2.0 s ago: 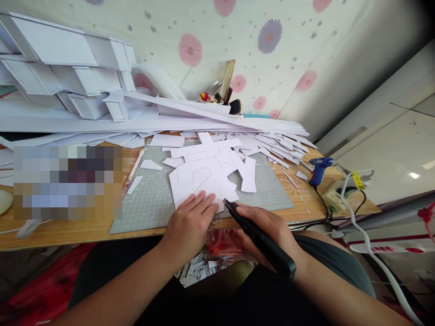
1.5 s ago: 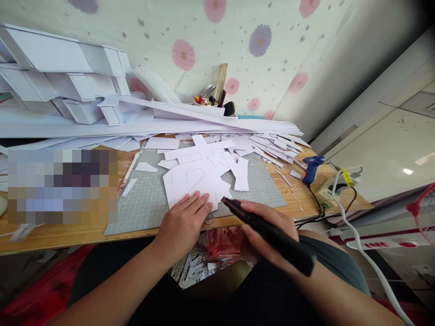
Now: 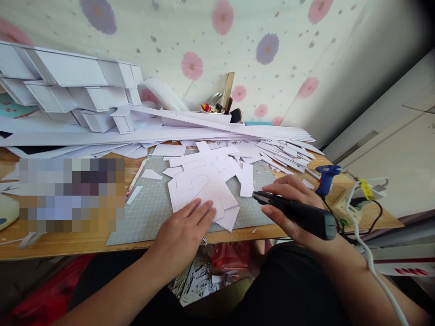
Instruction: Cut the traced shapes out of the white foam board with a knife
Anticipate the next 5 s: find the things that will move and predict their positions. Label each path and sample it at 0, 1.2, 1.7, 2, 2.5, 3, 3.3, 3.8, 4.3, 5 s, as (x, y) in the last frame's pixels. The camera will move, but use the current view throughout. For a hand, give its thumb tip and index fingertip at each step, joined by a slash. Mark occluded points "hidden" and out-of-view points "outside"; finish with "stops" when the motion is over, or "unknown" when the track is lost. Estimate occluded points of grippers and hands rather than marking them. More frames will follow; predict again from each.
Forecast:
black utility knife: (296, 214) (255, 203) (252, 213) (254, 222) (262, 237) (290, 215) (273, 188) (255, 184) (265, 214) (257, 218)
white foam board with traced shapes: (203, 178) (199, 176) (200, 177) (201, 178) (200, 180) (200, 179) (200, 179) (194, 189) (190, 195) (189, 194)
left hand: (199, 221)/(214, 210) (200, 221)/(214, 210) (201, 221)/(214, 211) (200, 221)/(214, 211) (197, 221)/(212, 210) (198, 227)/(209, 211) (186, 236)/(195, 214) (228, 262)/(220, 242) (208, 249)/(217, 228) (205, 242)/(217, 227)
right hand: (264, 208)/(261, 193) (234, 203)/(233, 191) (232, 211)/(231, 196) (232, 218)/(231, 202) (241, 229)/(237, 214) (260, 210)/(259, 198) (263, 178)/(257, 181) (248, 174)/(243, 177) (241, 210)/(239, 198) (234, 214)/(233, 201)

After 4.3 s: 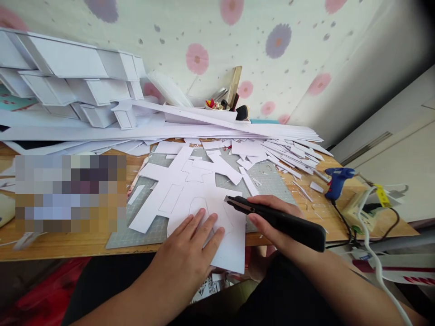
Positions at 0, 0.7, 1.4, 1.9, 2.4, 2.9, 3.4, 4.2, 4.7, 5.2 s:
black utility knife: (277, 221) (268, 225) (264, 237) (269, 246) (276, 256) (288, 272) (310, 296) (306, 247) (268, 215) (263, 216)
left hand: (213, 254)/(223, 232) (210, 247)/(222, 231) (214, 253)/(224, 230) (211, 251)/(224, 229) (214, 253)/(224, 229) (211, 253)/(224, 229) (208, 254)/(222, 230) (197, 251)/(219, 232) (210, 265)/(219, 226) (212, 264)/(218, 227)
right hand: (250, 215)/(247, 202) (242, 219)/(241, 205) (241, 229)/(238, 214) (246, 237)/(241, 220) (251, 245)/(246, 227) (260, 259)/(253, 237) (277, 276)/(265, 252) (275, 249)/(268, 224) (243, 210)/(242, 200) (239, 209)/(238, 199)

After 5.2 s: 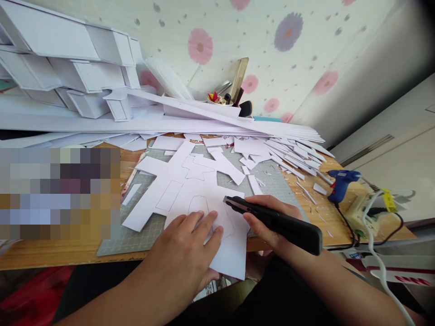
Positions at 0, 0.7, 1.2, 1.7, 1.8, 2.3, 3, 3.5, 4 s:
black utility knife: (274, 224) (268, 236) (307, 195) (276, 209) (275, 210) (274, 211) (274, 221) (284, 233) (281, 243)
left hand: (215, 271)/(221, 231) (218, 272)/(221, 232) (188, 258)/(212, 233) (211, 271)/(221, 224) (207, 266)/(220, 225) (210, 266)/(221, 226) (211, 261)/(221, 225) (206, 256)/(219, 223) (205, 251)/(212, 226)
right hand: (247, 214)/(245, 203) (241, 226)/(240, 214) (292, 197)/(276, 184) (252, 215)/(244, 201) (252, 216)/(244, 202) (251, 218)/(243, 203) (251, 227)/(240, 210) (257, 237)/(247, 219) (256, 239)/(249, 217)

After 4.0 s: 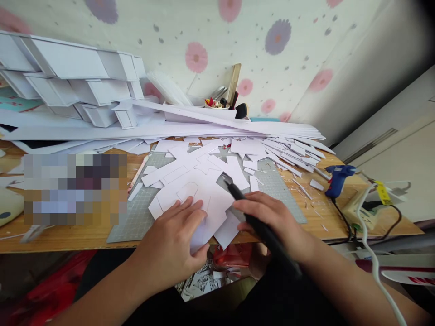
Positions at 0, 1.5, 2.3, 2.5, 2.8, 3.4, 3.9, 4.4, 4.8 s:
black utility knife: (262, 228) (315, 244) (325, 256) (306, 256) (305, 258) (291, 175) (274, 228) (261, 207) (259, 204)
white foam board with traced shapes: (194, 186) (208, 168) (204, 157) (205, 151) (182, 145) (159, 136) (187, 154) (207, 165) (214, 166)
pointed white foam offcut: hidden hidden hidden hidden (266, 213) (275, 184) (275, 184) hidden hidden
left hand: (199, 239)/(206, 218) (206, 220)/(197, 181) (198, 224)/(198, 177) (201, 231)/(205, 177) (183, 215)/(182, 164) (172, 204)/(160, 167) (179, 226)/(189, 182) (181, 246)/(191, 232) (196, 265)/(203, 243)
right hand: (241, 226)/(233, 206) (306, 217)/(302, 227) (294, 229)/(321, 249) (302, 247)/(299, 240) (302, 240)/(296, 233) (280, 184)/(301, 147) (279, 235)/(295, 224) (262, 217)/(258, 215) (264, 212)/(254, 208)

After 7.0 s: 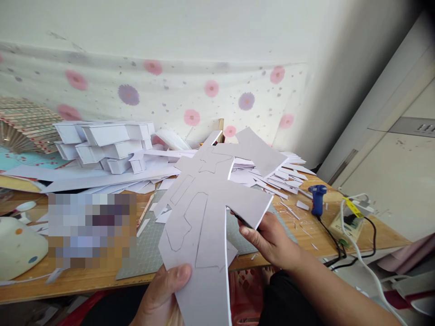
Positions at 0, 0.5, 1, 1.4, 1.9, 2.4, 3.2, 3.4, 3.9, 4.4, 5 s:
black utility knife: (241, 219) (245, 231) (243, 222) (243, 218) (243, 218) (240, 218) (243, 224) (247, 237) (248, 219) (232, 266) (248, 219)
white foam board with traced shapes: (203, 199) (203, 200) (202, 200) (202, 200) (200, 198) (195, 198) (202, 199) (182, 195) (164, 196) (160, 205) (208, 205)
rectangular white foam scrap: (232, 253) (232, 253) (232, 253) (232, 253) (232, 253) (232, 253) (232, 253) (232, 253) (232, 253) (210, 241) (226, 248)
left hand: (193, 269)/(202, 237) (192, 269)/(197, 254) unknown
right hand: (240, 230)/(235, 227) (242, 241)/(238, 238) (239, 228)/(239, 225) (241, 222)/(241, 221) (234, 222)/(236, 215) (231, 228)/(224, 214) (240, 237)/(233, 237) (240, 249)/(233, 240) (235, 230)/(236, 228) (231, 276)/(218, 259) (241, 226)/(242, 210)

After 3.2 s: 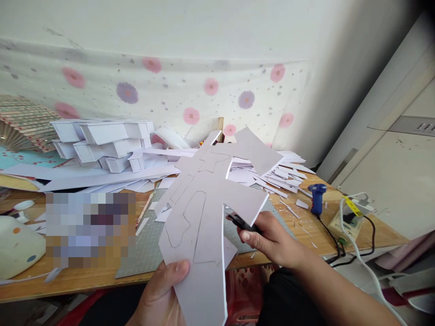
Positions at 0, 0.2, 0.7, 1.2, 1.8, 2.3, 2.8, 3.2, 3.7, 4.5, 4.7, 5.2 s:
black utility knife: (243, 223) (246, 236) (247, 218) (232, 265) (248, 217) (245, 227) (252, 227) (248, 199) (250, 202) (239, 221) (238, 223) (240, 230)
white foam board with traced shapes: (201, 197) (181, 193) (163, 194) (159, 204) (208, 204) (210, 210) (209, 209) (212, 208) stops
rectangular white foam scrap: (230, 251) (230, 251) (230, 251) (209, 239) (225, 247) stops
left hand: (191, 260)/(197, 245) (182, 242)/(182, 212) (183, 237)/(169, 212) (172, 238)/(160, 215) (208, 230)/(205, 217) (213, 276)/(217, 256) (207, 266)/(218, 256) (198, 259)/(213, 252) (198, 261)/(214, 251) (213, 270)/(213, 253) (210, 265)/(213, 251) (208, 260)/(213, 250)
right hand: (239, 236)/(233, 235) (240, 248)/(233, 239) (235, 229)/(236, 227) (230, 275)/(217, 257) (240, 225)/(241, 209) (242, 233)/(242, 218) (245, 209)/(236, 209) (230, 199)/(231, 189) (233, 205)/(225, 201) (219, 231)/(212, 222) (218, 231)/(211, 222) (219, 236)/(211, 226)

